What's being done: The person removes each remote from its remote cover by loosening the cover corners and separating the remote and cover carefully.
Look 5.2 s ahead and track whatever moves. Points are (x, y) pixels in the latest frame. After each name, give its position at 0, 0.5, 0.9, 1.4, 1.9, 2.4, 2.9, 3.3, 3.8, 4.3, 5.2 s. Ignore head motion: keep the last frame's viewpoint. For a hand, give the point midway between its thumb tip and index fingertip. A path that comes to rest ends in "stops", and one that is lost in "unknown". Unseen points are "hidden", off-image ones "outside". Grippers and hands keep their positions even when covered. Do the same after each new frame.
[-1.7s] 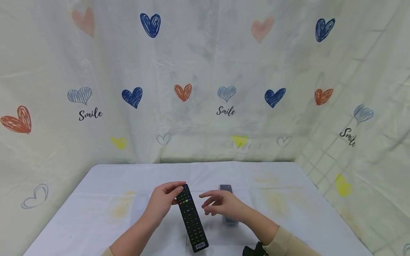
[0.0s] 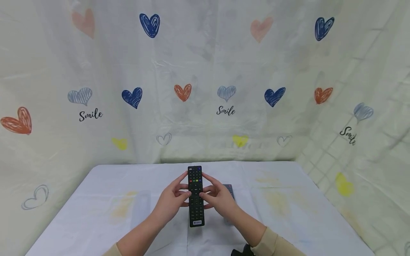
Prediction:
black remote with white label: (196, 196) (193, 194) (187, 199) (185, 202) (188, 209) stops
black remote with red button: (229, 192) (229, 192) (229, 192) (229, 192) (229, 192) (229, 192) (229, 192) (231, 206) (229, 195) (223, 186) (208, 198)
translucent silicone remote cover: (229, 192) (229, 192) (229, 192) (229, 192) (229, 192) (229, 192) (229, 192) (231, 206) (229, 195) (223, 186) (208, 198)
left hand: (195, 182) (191, 191) (188, 199) (189, 200) (187, 191) (211, 194) (224, 202) (230, 201) (226, 190) (215, 182) (209, 192)
right hand: (206, 184) (200, 191) (196, 197) (197, 200) (204, 192) (235, 193) (242, 200) (239, 200) (235, 189) (226, 182) (221, 175)

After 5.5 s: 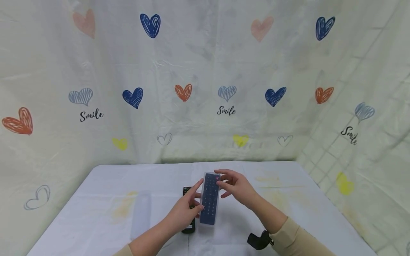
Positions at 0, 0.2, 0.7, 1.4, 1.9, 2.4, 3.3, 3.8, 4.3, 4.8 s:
black remote with red button: (210, 199) (211, 199) (214, 192) (215, 190) (208, 192) (206, 195) (205, 203) (208, 211) (214, 216) (215, 219)
translucent silicone remote cover: (210, 199) (211, 199) (214, 192) (215, 190) (208, 192) (206, 195) (205, 203) (208, 212) (214, 216) (215, 219)
left hand: (209, 193) (209, 193) (209, 200) (211, 203) (202, 198) (201, 198) (197, 199) (197, 200) (202, 202) (203, 201)
right hand: (220, 178) (220, 179) (225, 175) (227, 174) (223, 188) (221, 193) (219, 207) (214, 194) (208, 198) (209, 195)

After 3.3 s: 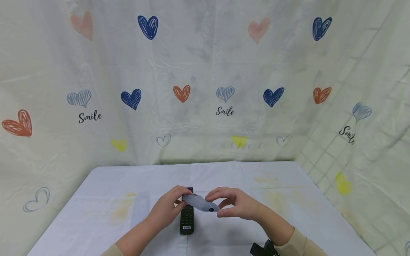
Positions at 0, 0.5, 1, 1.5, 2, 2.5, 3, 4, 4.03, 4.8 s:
black remote with red button: (200, 203) (202, 211) (208, 216) (208, 219) (208, 206) (209, 199) stops
translucent silicone remote cover: (200, 203) (202, 212) (208, 216) (208, 219) (208, 206) (209, 202) stops
left hand: (195, 199) (195, 201) (200, 203) (201, 201) (201, 185) (211, 182) (213, 184) (212, 184) stops
right hand: (217, 207) (212, 194) (206, 198) (207, 196) (213, 185) (217, 185) (216, 185) (216, 188) stops

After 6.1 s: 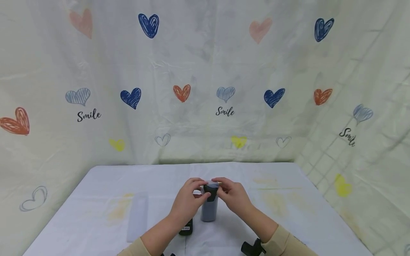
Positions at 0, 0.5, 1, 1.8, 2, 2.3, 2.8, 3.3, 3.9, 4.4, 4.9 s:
left hand: (215, 190) (217, 192) (214, 187) (212, 186) (211, 187) (210, 189) (211, 195) (211, 196) (211, 197) (210, 198) (210, 201)
right hand: (221, 186) (224, 185) (222, 183) (224, 188) (224, 189) (222, 190) (223, 194) (223, 196) (224, 198) (223, 199) (223, 204)

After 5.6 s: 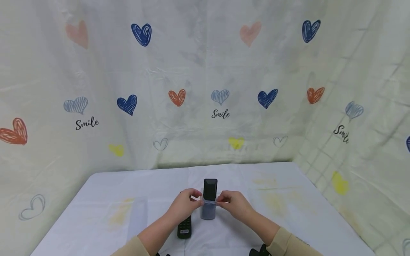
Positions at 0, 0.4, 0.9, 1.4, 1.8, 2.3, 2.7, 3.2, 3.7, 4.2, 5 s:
black remote with red button: (209, 199) (209, 199) (208, 199) (207, 199) (208, 198) (205, 200) (202, 201) (199, 199) (206, 200) (208, 202) (215, 186)
translucent silicone remote cover: (208, 209) (208, 210) (208, 210) (207, 209) (207, 209) (205, 211) (204, 208) (199, 206) (207, 207) (209, 209) (214, 194)
left hand: (208, 200) (210, 185) (211, 185) (211, 184) (211, 184) (213, 186) (212, 187) (207, 187) (208, 183) (210, 183) (207, 197)
right hand: (221, 205) (221, 205) (221, 199) (217, 184) (217, 184) (214, 189) (215, 184) (210, 183) (214, 183) (215, 184) (226, 168)

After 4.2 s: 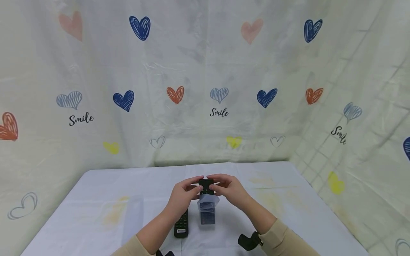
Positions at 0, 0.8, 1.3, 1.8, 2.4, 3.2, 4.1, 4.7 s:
black remote with red button: (207, 201) (214, 186) (214, 185) (215, 185) (216, 183) (219, 174) (222, 173) (218, 175)
translucent silicone remote cover: (208, 209) (213, 194) (212, 193) (212, 192) (213, 190) (212, 184) (210, 185) (208, 193)
left hand: (208, 182) (205, 197) (207, 200) (207, 200) (206, 200) (203, 194) (199, 193) (200, 195)
right hand: (214, 183) (225, 168) (226, 166) (228, 165) (231, 163) (238, 157) (242, 158) (234, 156)

